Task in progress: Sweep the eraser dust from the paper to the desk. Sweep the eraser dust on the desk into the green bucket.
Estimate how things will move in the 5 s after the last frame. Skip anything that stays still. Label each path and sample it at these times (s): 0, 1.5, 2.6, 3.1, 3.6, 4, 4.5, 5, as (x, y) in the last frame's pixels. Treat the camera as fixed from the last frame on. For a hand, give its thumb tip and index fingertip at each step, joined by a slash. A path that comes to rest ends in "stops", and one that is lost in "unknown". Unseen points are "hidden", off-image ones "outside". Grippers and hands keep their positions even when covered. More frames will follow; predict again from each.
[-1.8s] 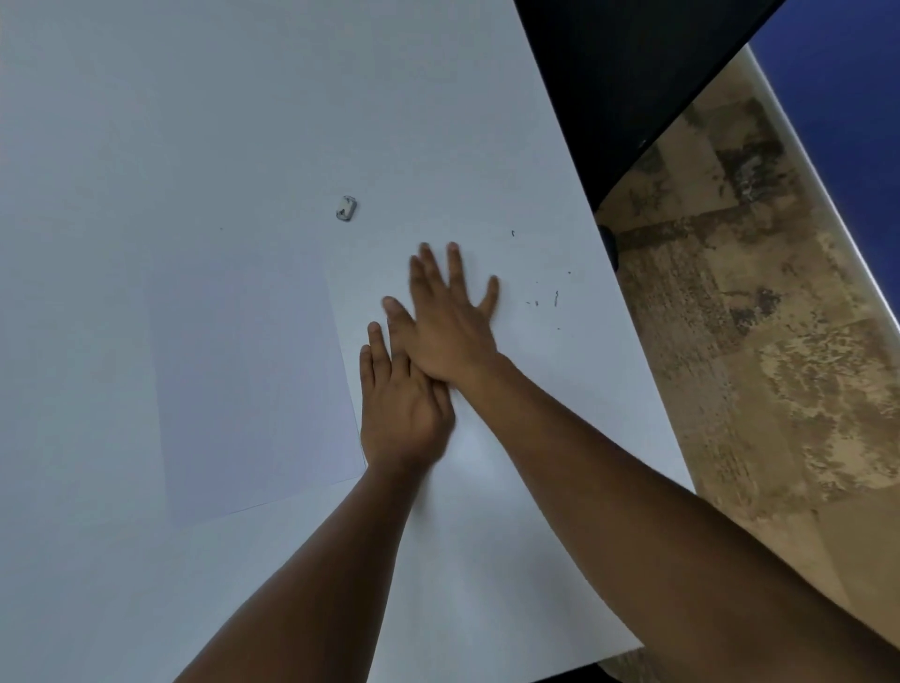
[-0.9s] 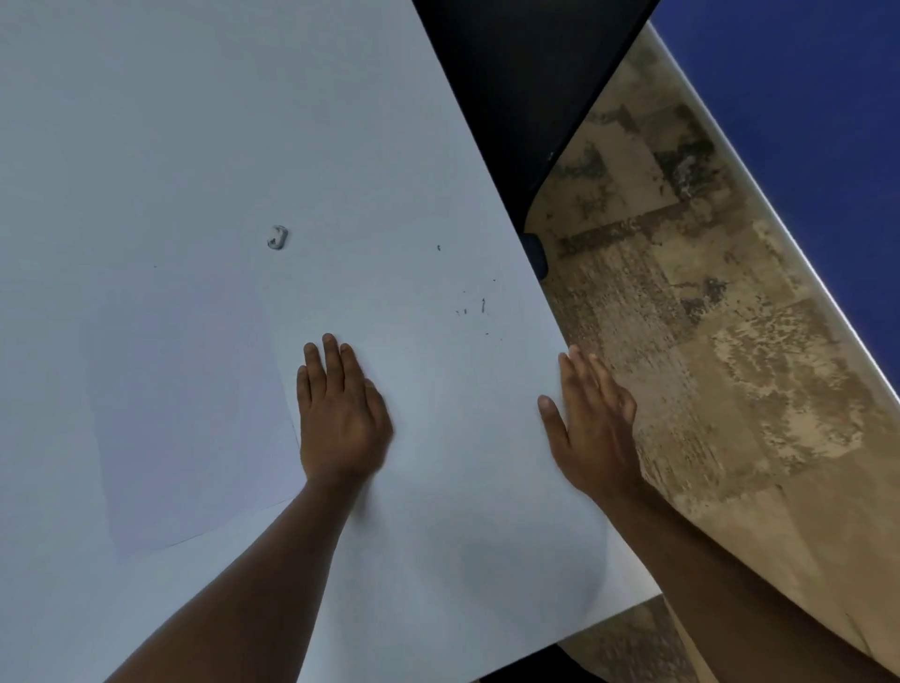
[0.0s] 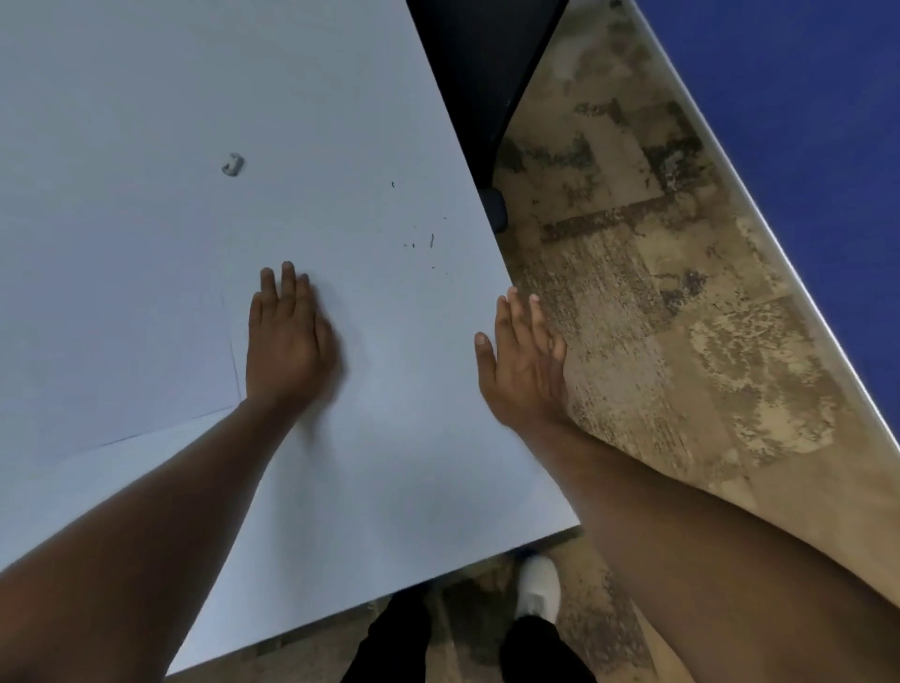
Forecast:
green plastic bucket: hidden (550, 487) (598, 486) (737, 501) (748, 428) (698, 297) (635, 247) (559, 285)
left hand: (313, 319)/(294, 285) (517, 480)/(492, 461) (547, 511)/(539, 505) (639, 519)/(627, 495) (604, 435)/(608, 408) (538, 327)/(511, 289) (470, 277)/(436, 244) (407, 199)/(376, 175)
right hand: (484, 335)/(504, 303) (581, 456)/(593, 427) (645, 495)/(651, 466) (808, 497)/(791, 501) (814, 442)/(802, 456) (760, 332)/(748, 345) (683, 279)/(675, 289) (610, 313)/(602, 322)

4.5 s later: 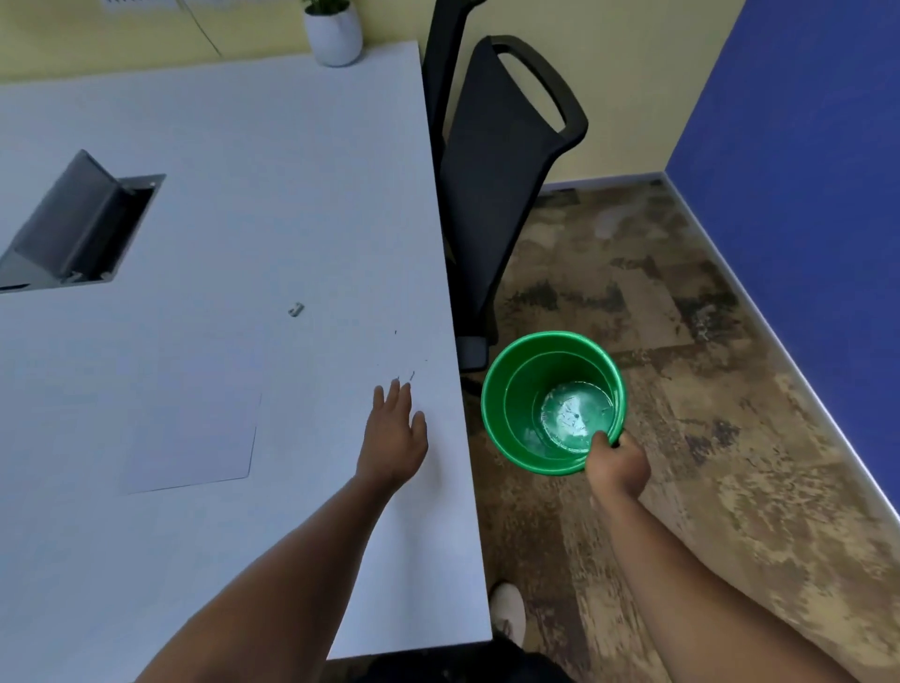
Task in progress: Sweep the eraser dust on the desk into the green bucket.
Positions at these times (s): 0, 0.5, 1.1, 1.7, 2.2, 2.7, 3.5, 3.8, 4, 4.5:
green plastic bucket: (554, 403) (505, 423) (497, 429) (503, 437) (503, 443) (502, 444) (499, 438) (509, 432) (503, 435) (503, 439)
left hand: (415, 410)/(401, 382) (400, 344)/(385, 324) (435, 407)/(436, 377) (403, 387)/(382, 364) (469, 450)/(466, 413) (472, 452)/(455, 414) (440, 377)/(421, 350) (491, 459)/(488, 420) (453, 434)/(439, 397) (507, 466)/(492, 423)
right hand: (597, 434)/(594, 441) (549, 452)/(539, 459) (540, 462)/(531, 460) (545, 472)/(535, 473) (547, 473)/(537, 478) (543, 473)/(534, 477) (540, 470)/(530, 471) (548, 467)/(539, 464) (543, 469)/(533, 468) (538, 472)/(530, 472)

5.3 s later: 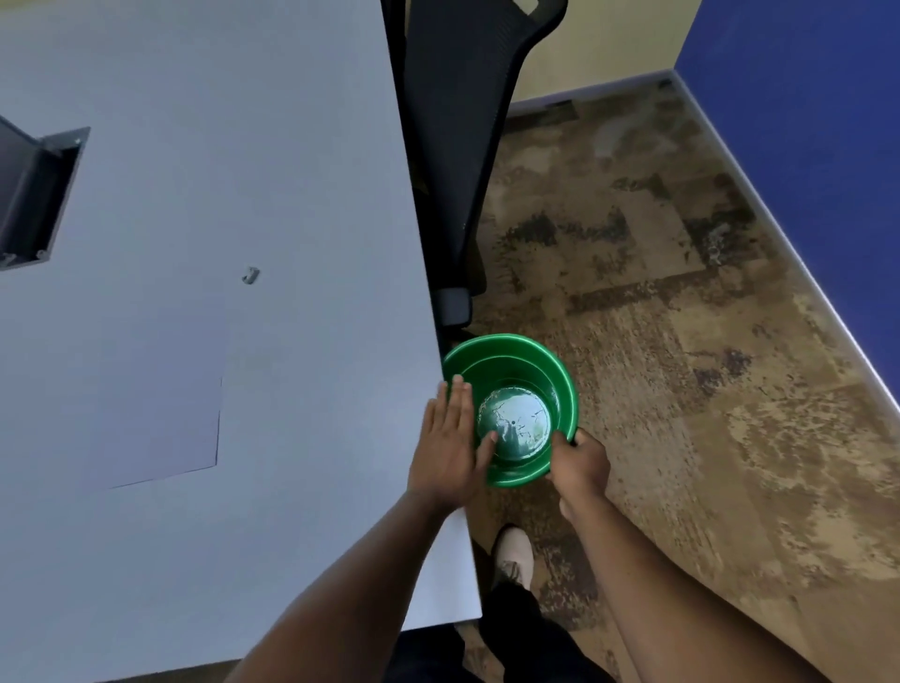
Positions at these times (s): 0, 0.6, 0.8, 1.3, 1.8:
green plastic bucket: (508, 410) (539, 430) (563, 450) (599, 548) (549, 535)
left hand: (493, 431)/(465, 384) (512, 503)/(520, 448) (518, 511)/(506, 454) (541, 592)/(495, 553) (506, 577)/(503, 566)
right hand: (557, 433)/(548, 436) (588, 458)/(581, 464) (621, 494)/(611, 495) (664, 584)/(657, 592) (595, 552)/(594, 549)

